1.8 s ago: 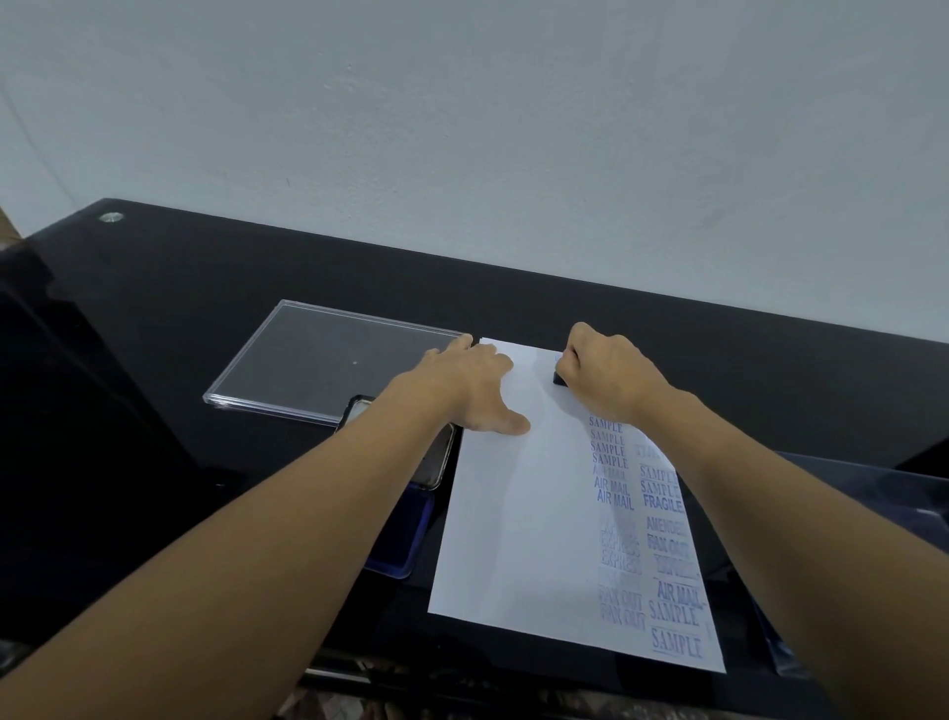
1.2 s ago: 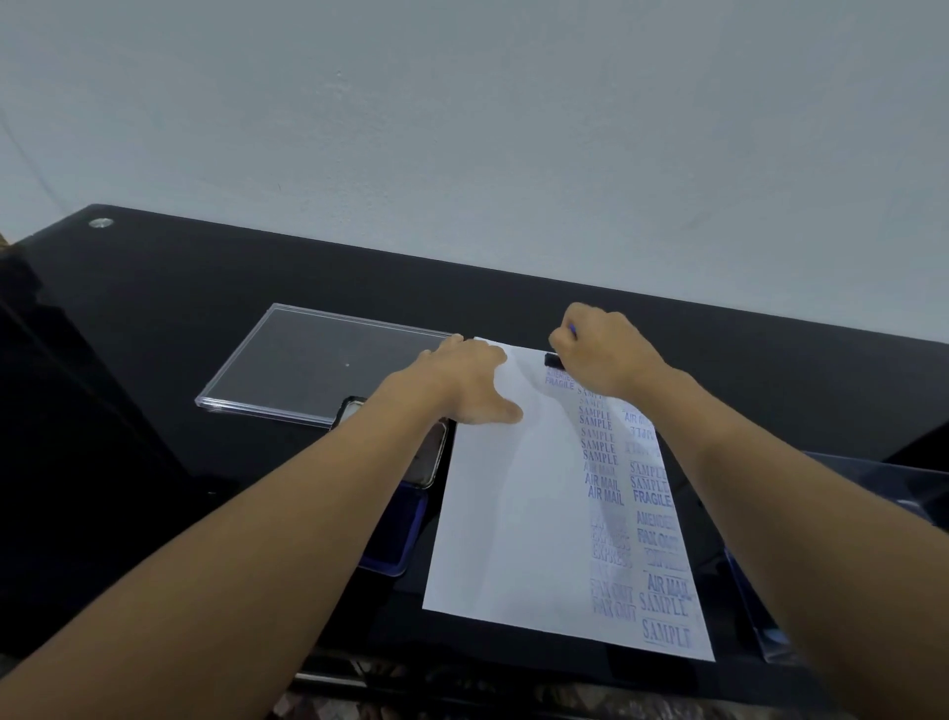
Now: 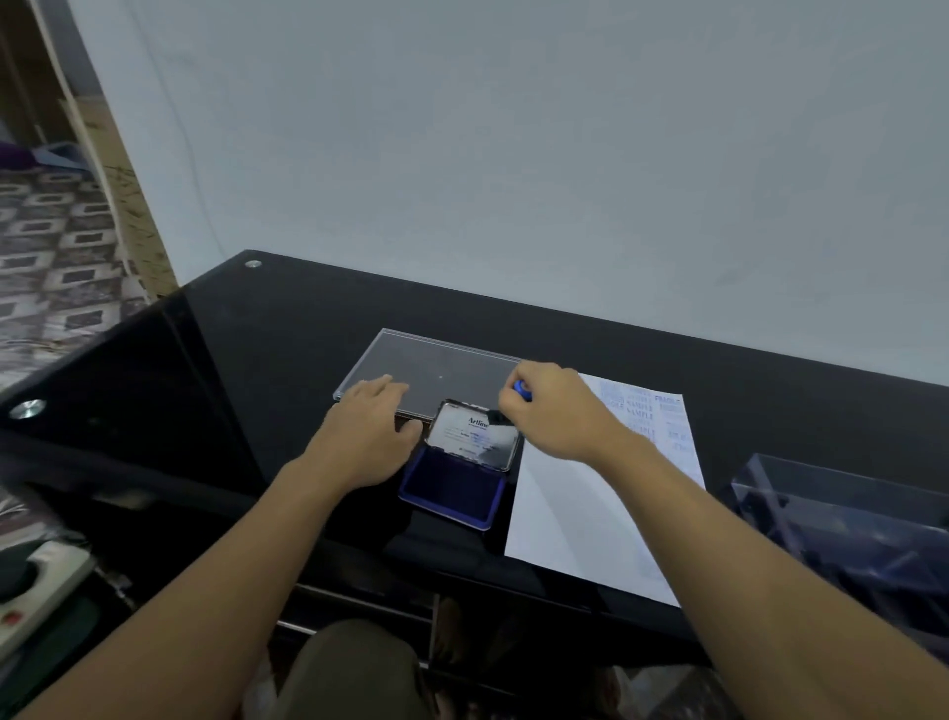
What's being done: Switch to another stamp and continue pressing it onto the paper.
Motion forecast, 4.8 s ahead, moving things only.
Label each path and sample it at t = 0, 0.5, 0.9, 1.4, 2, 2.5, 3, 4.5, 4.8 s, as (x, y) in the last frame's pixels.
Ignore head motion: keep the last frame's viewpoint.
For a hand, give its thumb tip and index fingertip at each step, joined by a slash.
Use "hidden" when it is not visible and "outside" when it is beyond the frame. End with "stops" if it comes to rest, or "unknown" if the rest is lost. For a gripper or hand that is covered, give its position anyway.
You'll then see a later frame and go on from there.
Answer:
blue-handled rubber stamp: (513, 402) (452, 435) (438, 441) hidden hidden hidden hidden hidden (476, 430)
left hand: (415, 416)/(403, 378) (383, 447)/(371, 412) (382, 450)/(372, 414) (383, 449)/(373, 412) (383, 450)/(372, 414) (384, 450)/(374, 415) (384, 450)/(374, 416) (381, 443)/(376, 409) (413, 399)/(406, 366)
right hand: (509, 391)/(513, 403) (441, 428)/(453, 442) (429, 434)/(438, 445) (418, 442)/(433, 448) (415, 441)/(433, 447) (417, 443)/(434, 449) (418, 444)/(433, 450) (417, 443)/(433, 447) (468, 416)/(479, 438)

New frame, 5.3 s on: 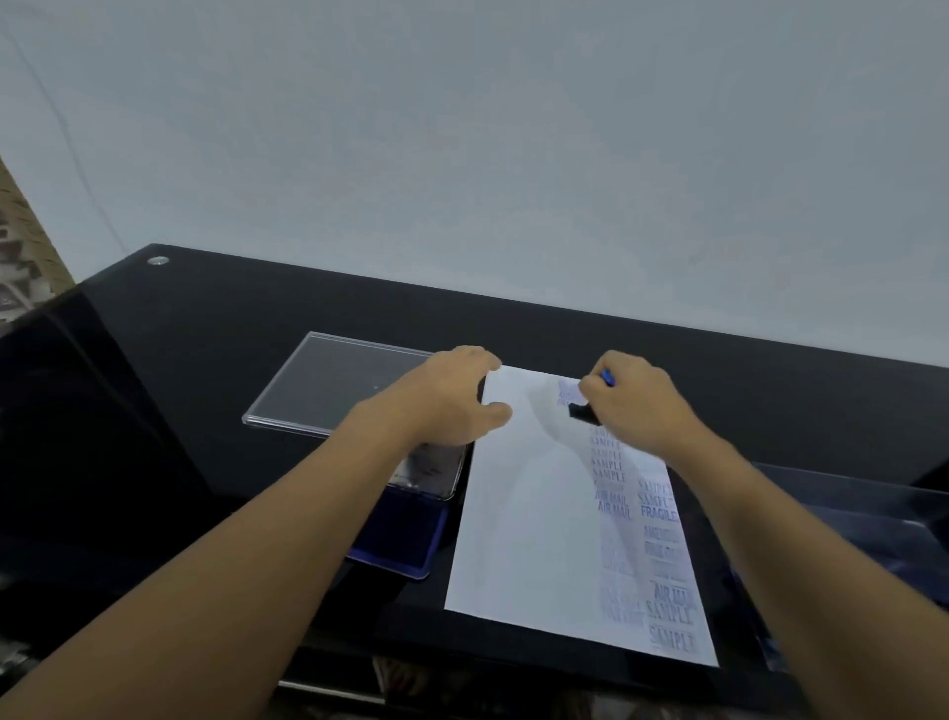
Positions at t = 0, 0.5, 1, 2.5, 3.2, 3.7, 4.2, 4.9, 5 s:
blue-handled rubber stamp: (593, 399) (591, 392) (575, 392) (566, 403) (566, 403) (566, 403) (565, 402) (627, 365) (630, 364)
left hand: (508, 404)/(497, 355) (549, 426)/(531, 374) (543, 434)/(522, 390) (550, 464)/(525, 393) (550, 464)/(524, 397) (550, 463)/(523, 398) (550, 464)/(523, 398) (549, 464)/(526, 383) (554, 456)/(530, 376)
right hand: (592, 378)/(594, 393) (586, 379)/(590, 387) (568, 380)/(575, 387) (570, 386)/(578, 395) (567, 386)/(575, 394) (569, 386)/(577, 394) (566, 387)/(575, 395) (609, 360)/(619, 361) (612, 360)/(621, 361)

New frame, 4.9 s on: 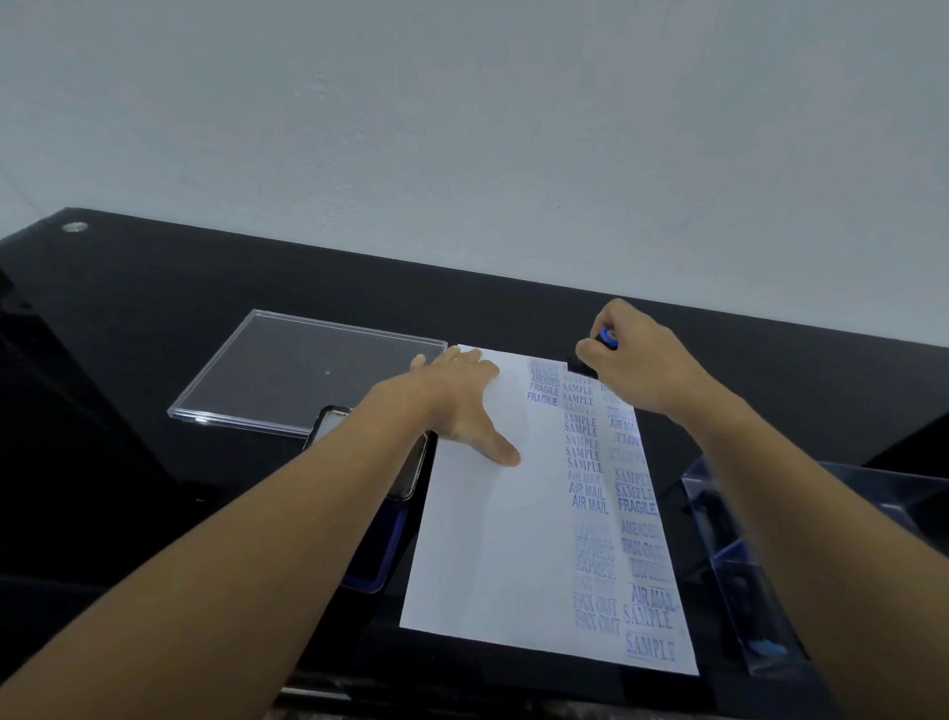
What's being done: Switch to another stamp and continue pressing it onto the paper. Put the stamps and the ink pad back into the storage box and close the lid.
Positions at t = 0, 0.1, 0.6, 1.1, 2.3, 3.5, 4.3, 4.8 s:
blue-handled rubber stamp: (605, 344) (608, 344) (648, 366) (759, 434) (813, 507) hidden hidden hidden
Artline ink pad: (383, 517) (383, 517) (383, 517) (383, 517) (383, 517) (383, 517) (383, 517) (330, 517)
left hand: (518, 455)/(495, 365) (524, 447)/(500, 357) (482, 378)/(465, 338) (549, 443)/(524, 396) (793, 563)/(747, 473) (722, 512)/(689, 442) (305, 414)/(312, 406) (303, 410)/(320, 418)
right hand: (585, 339)/(596, 341) (588, 339)/(598, 340) (632, 346)/(638, 353) (759, 407)/(752, 420) (810, 496)/(845, 501) (803, 489)/(803, 497) (455, 474)/(451, 478) (422, 463)/(420, 466)

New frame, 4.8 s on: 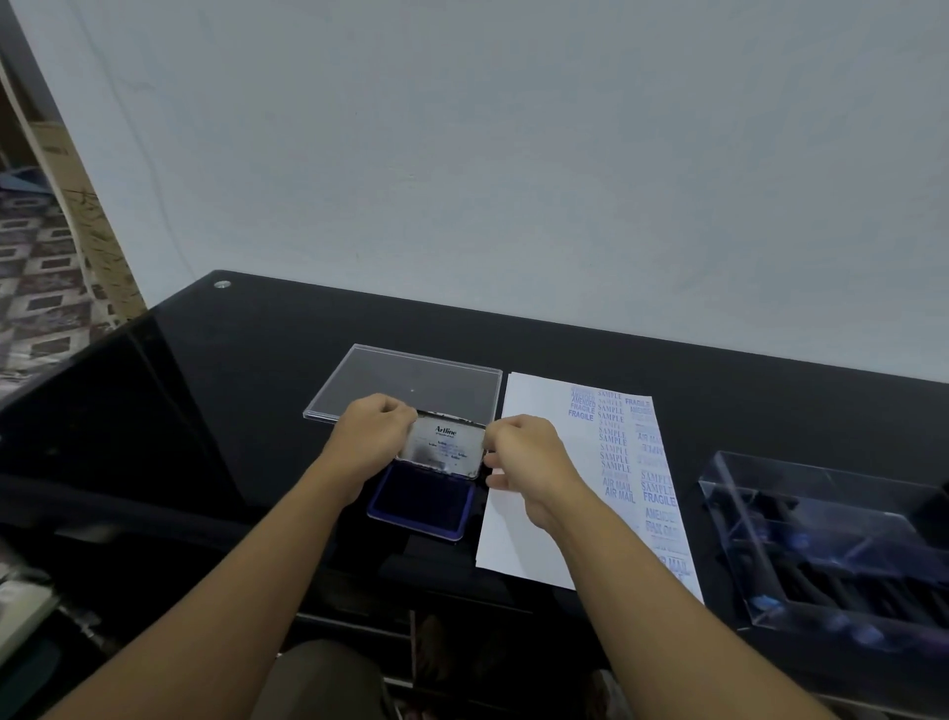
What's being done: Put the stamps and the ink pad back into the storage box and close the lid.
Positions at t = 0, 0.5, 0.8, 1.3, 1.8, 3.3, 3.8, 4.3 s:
Artline ink pad: (434, 475) (429, 481) (424, 497) (424, 497) (433, 490) (910, 513) (902, 550) (860, 527)
left hand: (410, 408)/(419, 415) (366, 413)/(380, 419) (352, 431)/(364, 442) (380, 440)/(378, 448) (394, 444)/(403, 459) (912, 493)/(913, 490) (938, 528)/(942, 540) (883, 492)/(884, 493)
right hand: (493, 447)/(492, 449) (497, 455)/(492, 437) (513, 469)/(497, 472) (491, 485)/(481, 491) (497, 482)/(481, 483) outside (947, 513)/outside outside

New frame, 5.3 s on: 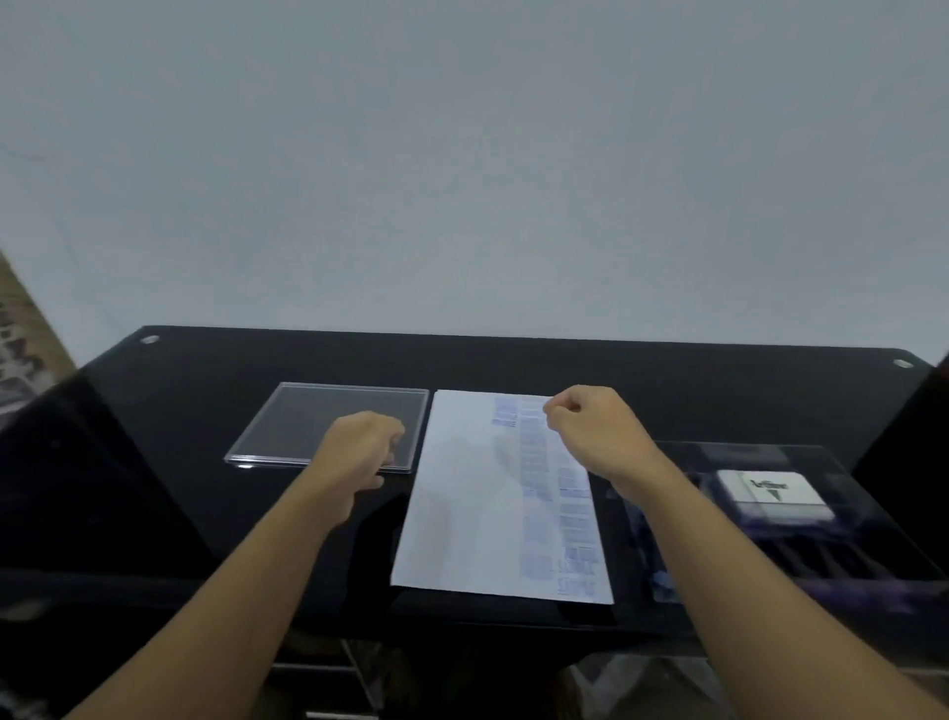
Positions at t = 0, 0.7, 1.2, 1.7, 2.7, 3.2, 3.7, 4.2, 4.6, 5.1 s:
Artline ink pad: (774, 494) (774, 494) (774, 494) (774, 494) (774, 494) (774, 494) (774, 494) (774, 494) (774, 494) (733, 439)
clear plastic lid: (334, 422) (333, 426) (322, 427) (383, 400) (753, 480) (757, 494) (755, 496) (770, 502) (775, 503) (733, 436)
clear plastic storage box: (771, 524) (771, 524) (771, 524) (771, 524) (771, 524) (771, 524) (771, 524) (771, 524) (742, 529) (709, 465)
left hand: (397, 429)/(401, 435) (243, 411)/(248, 430) (236, 418)/(237, 430) (278, 423)/(281, 411) (631, 463)/(641, 468) (646, 478)/(659, 480) (650, 480)/(662, 482) (752, 588)/(687, 477) (709, 577)/(677, 485) (676, 500)/(651, 431)
right hand: (564, 413)/(559, 426) (403, 421)/(403, 417) (390, 422)/(388, 422) (489, 412)/(477, 400) (894, 503)/(860, 504) (884, 518)/(863, 519) (892, 500)/(863, 496) (874, 551)/(862, 495) (871, 600)/(858, 511) (816, 509)/(800, 445)

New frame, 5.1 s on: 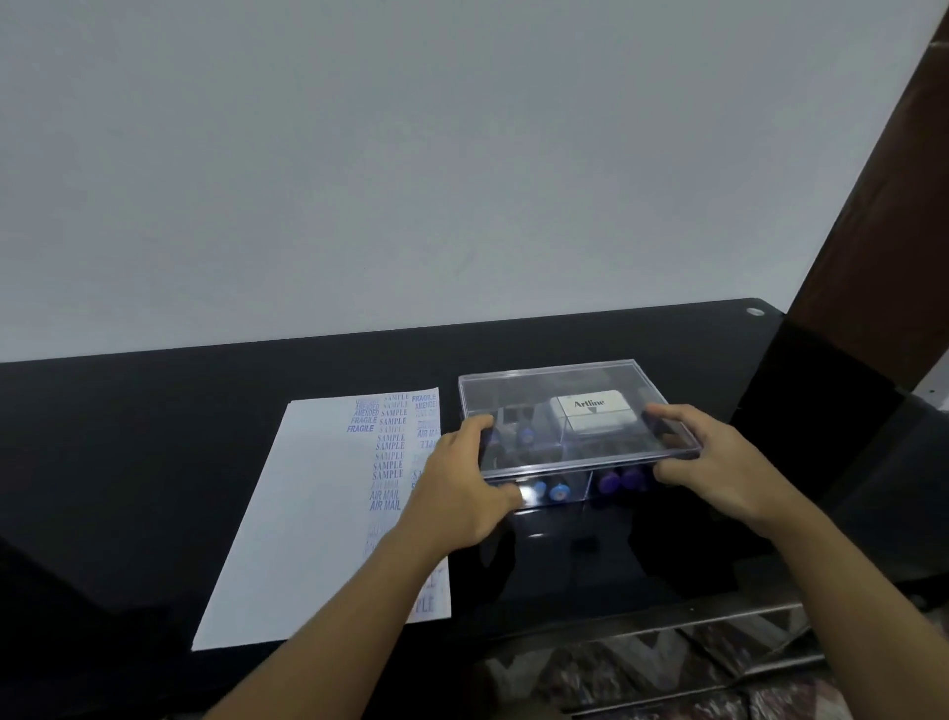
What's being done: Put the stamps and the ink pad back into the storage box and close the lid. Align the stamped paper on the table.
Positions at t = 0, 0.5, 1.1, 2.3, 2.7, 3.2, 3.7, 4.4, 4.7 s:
Artline ink pad: (593, 411) (554, 348) (539, 318) stops
clear plastic lid: (572, 414) (530, 341) (511, 309) stops
clear plastic storage box: (574, 441) (533, 368) (515, 332) stops
stamped white paper sheet: (344, 508) (344, 508) (344, 508) (344, 508) (344, 508) (344, 508) (353, 498) (361, 455) (367, 422)
left hand: (521, 489)/(497, 419) (483, 390)/(468, 345) (474, 352)/(460, 312) (410, 358)/(385, 316) (311, 434)/(289, 385) (218, 625)/(200, 531) (213, 627)/(214, 552) (240, 554)/(240, 504) (262, 501)/(260, 465)
right hand: (659, 474)/(643, 412) (598, 383)/(587, 340) (574, 343)/(564, 309) (516, 351)/(515, 322) (422, 442)/(420, 399) (399, 609)/(417, 521) (407, 610)/(411, 543) (421, 532)/(424, 498) (423, 482)/(428, 459)

